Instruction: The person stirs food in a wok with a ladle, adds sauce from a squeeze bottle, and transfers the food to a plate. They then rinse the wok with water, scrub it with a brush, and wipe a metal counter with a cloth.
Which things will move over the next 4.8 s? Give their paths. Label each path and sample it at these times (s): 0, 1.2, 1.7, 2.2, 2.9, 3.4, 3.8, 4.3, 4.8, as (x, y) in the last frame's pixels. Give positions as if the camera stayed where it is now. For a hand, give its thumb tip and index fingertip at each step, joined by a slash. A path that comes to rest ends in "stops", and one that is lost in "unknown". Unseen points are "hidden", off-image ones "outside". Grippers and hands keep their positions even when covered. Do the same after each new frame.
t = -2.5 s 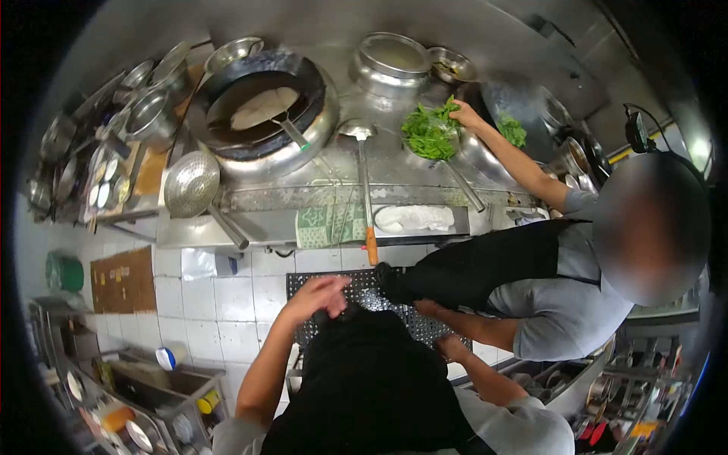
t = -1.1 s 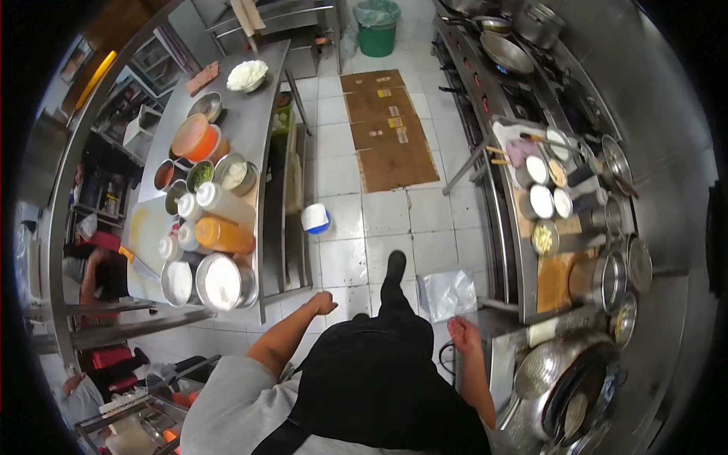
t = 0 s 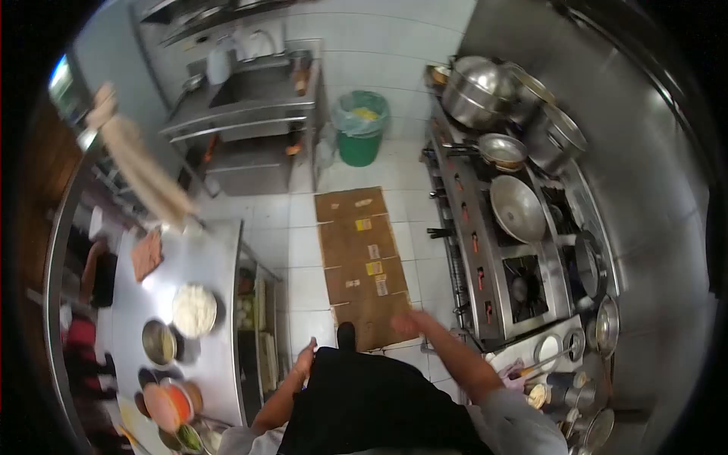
long beige knotted towel: (141, 167) (141, 167) (141, 167) (141, 167) (149, 163) (143, 172) (154, 180) stops
left hand: (314, 335)/(324, 344) (341, 206)/(334, 211) (303, 313)/(312, 320) (169, 191)/(148, 201) (197, 178)/(197, 178) (208, 235)/(215, 242) (283, 251)/(280, 254) (366, 402)/(373, 408) (392, 352)/(399, 355)
right hand: (401, 304)/(393, 306) (388, 186)/(386, 187) (372, 230)/(373, 234) (331, 237)/(331, 239) (203, 190)/(190, 171) (306, 256)/(292, 247) (370, 244)/(368, 241) (312, 238)/(313, 240) (319, 284)/(318, 285)

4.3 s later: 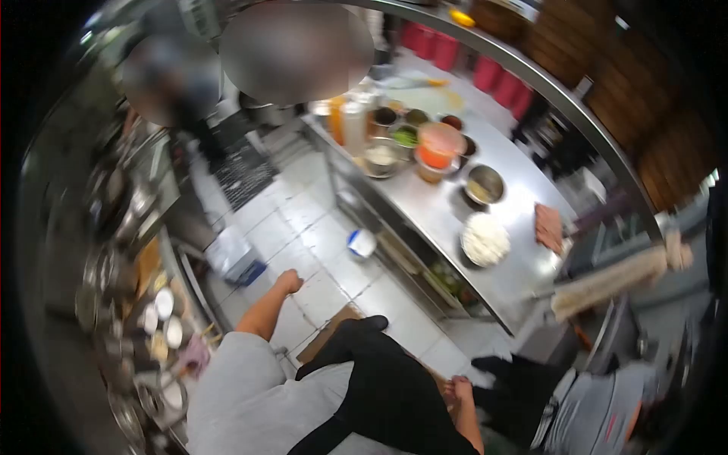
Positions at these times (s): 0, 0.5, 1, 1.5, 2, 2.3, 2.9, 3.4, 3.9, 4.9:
left hand: (305, 283)/(295, 280) (313, 341)/(305, 342) (295, 314)/(290, 313) (282, 304)/(275, 310) (289, 295)/(286, 297) (225, 148)/(237, 146) (290, 288)/(291, 286) (181, 153)/(196, 144) (291, 264)/(295, 265) (291, 280)/(292, 280)
right hand: (452, 377)/(450, 377) (415, 350)/(414, 348) (383, 321)/(385, 322) (387, 330)/(390, 330) (372, 329)/(373, 333) (384, 355)/(386, 355) (385, 364)/(387, 361) (380, 413)/(380, 414) (374, 357)/(374, 360) (371, 348)/(374, 352)

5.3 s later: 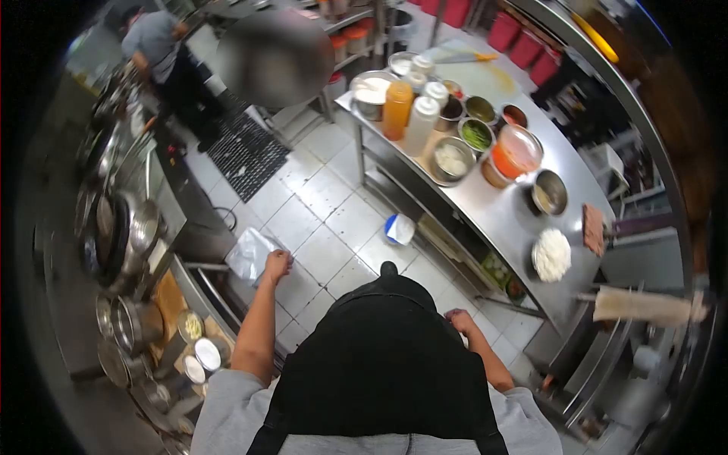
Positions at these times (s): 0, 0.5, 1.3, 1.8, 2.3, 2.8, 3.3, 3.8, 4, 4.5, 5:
left hand: (290, 253)/(292, 261) (320, 307)/(315, 311) (255, 230)/(255, 235) (283, 202)/(280, 206) (326, 217)/(324, 216) (409, 257)/(406, 254) (501, 321)/(497, 323) (563, 345)/(566, 339) (567, 342)/(569, 334) (555, 329)/(550, 322) (597, 285)/(594, 280)
right hand: (444, 318)/(443, 318) (366, 198)/(357, 201) (369, 2)/outside (303, 182)/(317, 177) (412, 325)/(426, 328) (412, 374)/(419, 377) (497, 369)/(498, 372) (508, 394)/(505, 395) (521, 399)/(518, 394) (563, 366)/(558, 363) (609, 348)/(604, 346)

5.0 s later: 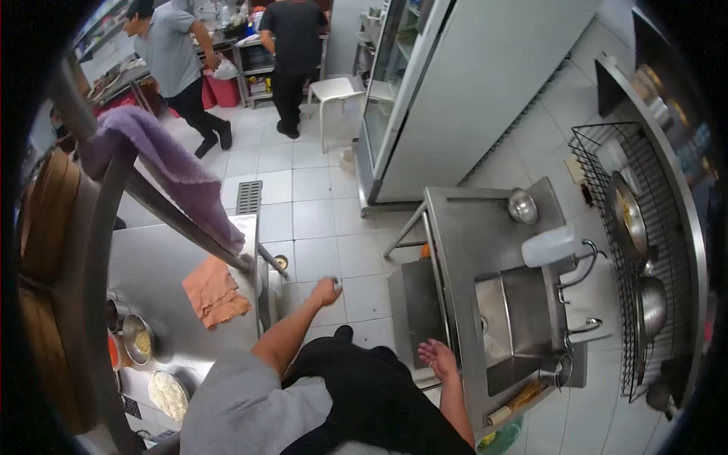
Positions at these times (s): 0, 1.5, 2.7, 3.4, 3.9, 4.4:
orange cleaning cloth: (215, 291) (215, 291) (123, 275) (131, 247) (211, 257) (145, 264)
left hand: (339, 289)/(333, 283) (233, 192)/(231, 197) (126, 253)/(114, 265) (139, 230)/(127, 241) (199, 244)/(196, 254) (147, 247)/(137, 255)
right hand: (434, 342)/(428, 341) (352, 182)/(353, 184) (209, 156)/(212, 158) (181, 161)/(183, 163) (168, 176)/(172, 179) (184, 165)/(186, 166)

